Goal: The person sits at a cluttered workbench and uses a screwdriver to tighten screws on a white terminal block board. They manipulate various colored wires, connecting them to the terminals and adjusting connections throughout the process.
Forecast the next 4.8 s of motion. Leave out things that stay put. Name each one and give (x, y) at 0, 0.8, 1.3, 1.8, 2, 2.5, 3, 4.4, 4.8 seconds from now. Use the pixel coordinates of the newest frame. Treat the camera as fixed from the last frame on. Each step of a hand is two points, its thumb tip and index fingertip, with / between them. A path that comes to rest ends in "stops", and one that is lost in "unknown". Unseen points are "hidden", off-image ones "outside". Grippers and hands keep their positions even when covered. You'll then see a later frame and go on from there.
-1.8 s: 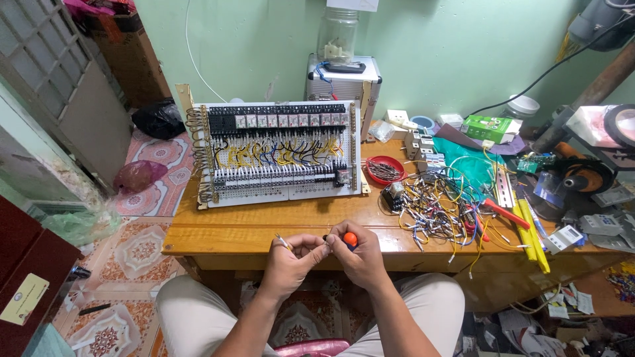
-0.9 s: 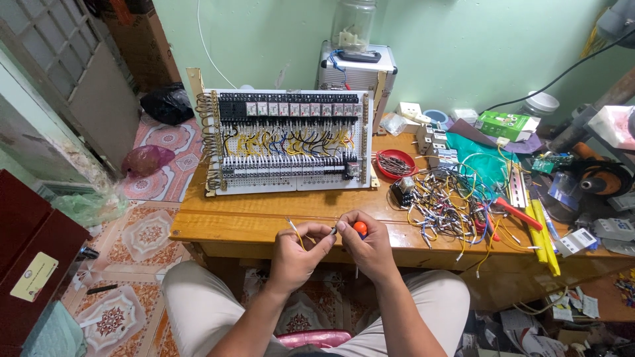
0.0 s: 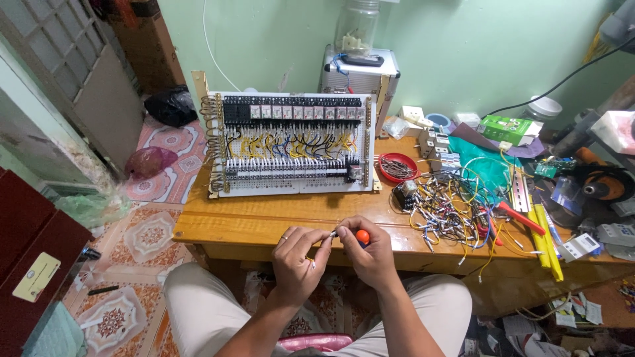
orange and blue screwdriver: (362, 238) (372, 228) (405, 167) (358, 122) (355, 120) (332, 120) (334, 123) stops
yellow wire with white sleeved ends: (312, 260) (344, 253) (326, 155) (332, 151) stops
left hand: (329, 234)/(328, 234) (340, 234)/(341, 226) (325, 139)/(323, 139) (330, 139)/(327, 133) stops
right hand: (340, 229)/(340, 234) (348, 223)/(347, 221) (381, 180)/(384, 159) (344, 122)/(349, 119) (344, 120)/(348, 118) (330, 121)/(332, 117) (338, 127)/(332, 121) (333, 127)/(334, 120) (332, 130)/(331, 120)

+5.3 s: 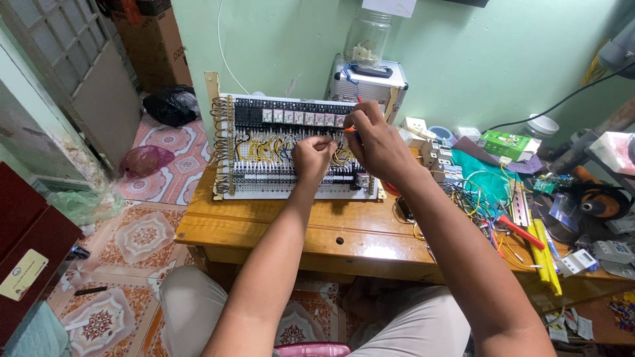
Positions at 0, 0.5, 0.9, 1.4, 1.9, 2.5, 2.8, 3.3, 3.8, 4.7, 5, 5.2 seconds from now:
orange and blue screwdriver: (350, 129) (347, 135) (348, 134) (341, 133) (342, 131) (342, 133) (341, 130) (344, 136) (341, 162) (335, 165) stops
yellow wire with white sleeved ends: (337, 159) (337, 159) (338, 158) (337, 157) (336, 157) (332, 153) (331, 149) (315, 148) (313, 148) (316, 152) stops
left hand: (335, 146)/(333, 141) (336, 145)/(334, 141) (335, 142)/(332, 139) (336, 141)/(333, 138) (337, 141)/(333, 139) (336, 153)/(333, 145) (329, 169)/(337, 162) (304, 145)/(307, 142) (304, 137)/(285, 130) (302, 138)/(299, 134) (297, 140)/(297, 134) (298, 142)/(292, 135)
right hand: (348, 134)/(347, 126) (350, 139)/(344, 131) (353, 140)/(348, 128) (341, 135)/(342, 125) (344, 132)/(348, 126) (343, 133)/(351, 128) (343, 134)/(349, 128) (344, 143)/(344, 137) (339, 168)/(338, 162) (334, 174)/(333, 169) stops

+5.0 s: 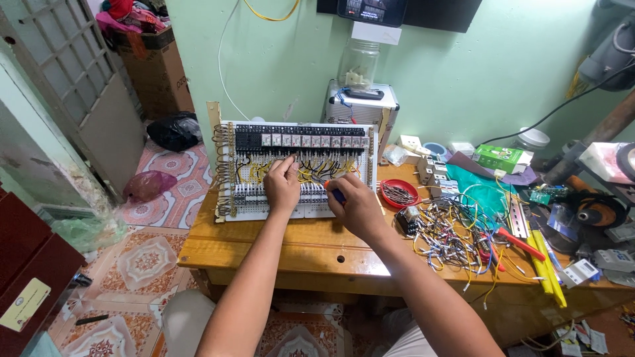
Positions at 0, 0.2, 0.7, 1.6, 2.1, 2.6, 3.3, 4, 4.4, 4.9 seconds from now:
orange and blue screwdriver: (329, 185) (328, 187) (320, 159) (308, 154) (283, 156) hidden hidden hidden hidden hidden
yellow wire with white sleeved ends: (312, 175) (310, 175) (308, 173) (305, 172) (298, 179) stops
left hand: (295, 162)/(294, 157) (295, 164)/(290, 158) (293, 168)/(290, 163) (294, 168)/(291, 163) (292, 169)/(293, 167) (292, 167)/(292, 165) (294, 168)/(293, 165) (288, 168)/(292, 166) stops
right hand: (329, 195)/(328, 190) (329, 195)/(327, 190) (322, 165)/(321, 158) (308, 159)/(309, 153) (284, 161)/(282, 153) (287, 162)/(276, 150) (283, 157)/(287, 150) (283, 164)/(285, 159) (281, 164)/(283, 159) (275, 163)/(280, 155)

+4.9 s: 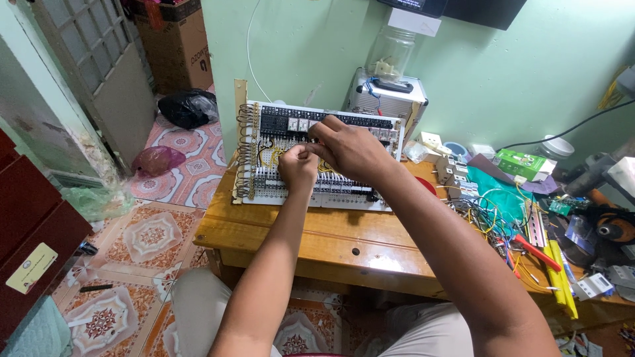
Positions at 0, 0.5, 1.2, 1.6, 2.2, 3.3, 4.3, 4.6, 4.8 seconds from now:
right hand: (308, 148)/(313, 140) (313, 141)/(318, 135) (315, 144)/(318, 139) (315, 145)/(318, 141) (322, 143)/(317, 137) (326, 147)/(324, 141) (321, 147)/(327, 141) (326, 147)/(330, 148) (320, 148)/(325, 143)

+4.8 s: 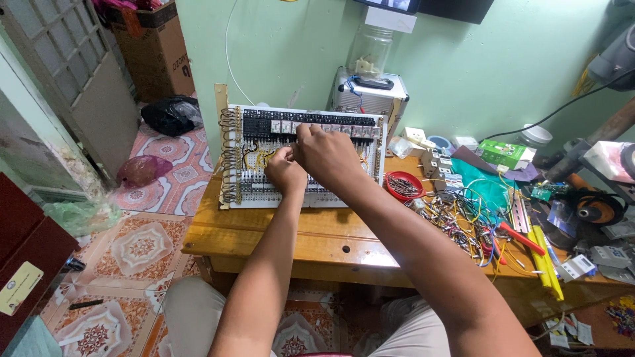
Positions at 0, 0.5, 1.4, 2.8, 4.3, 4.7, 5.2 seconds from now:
orange and blue screwdriver: hidden (354, 166) (349, 227) stops
right hand: (302, 147)/(306, 143) (362, 179)/(360, 170) (358, 205)/(357, 219) stops

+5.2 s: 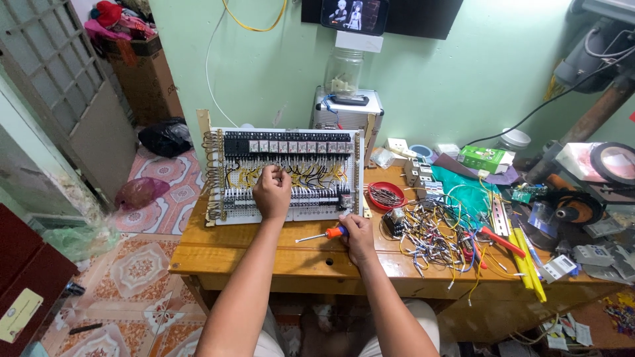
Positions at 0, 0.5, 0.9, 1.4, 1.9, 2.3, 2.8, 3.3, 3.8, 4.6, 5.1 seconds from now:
orange and blue screwdriver: (333, 233) (333, 233) (332, 235) (332, 235) (332, 234) (332, 234) (332, 234) (333, 233) (331, 235) (322, 243) (323, 241)

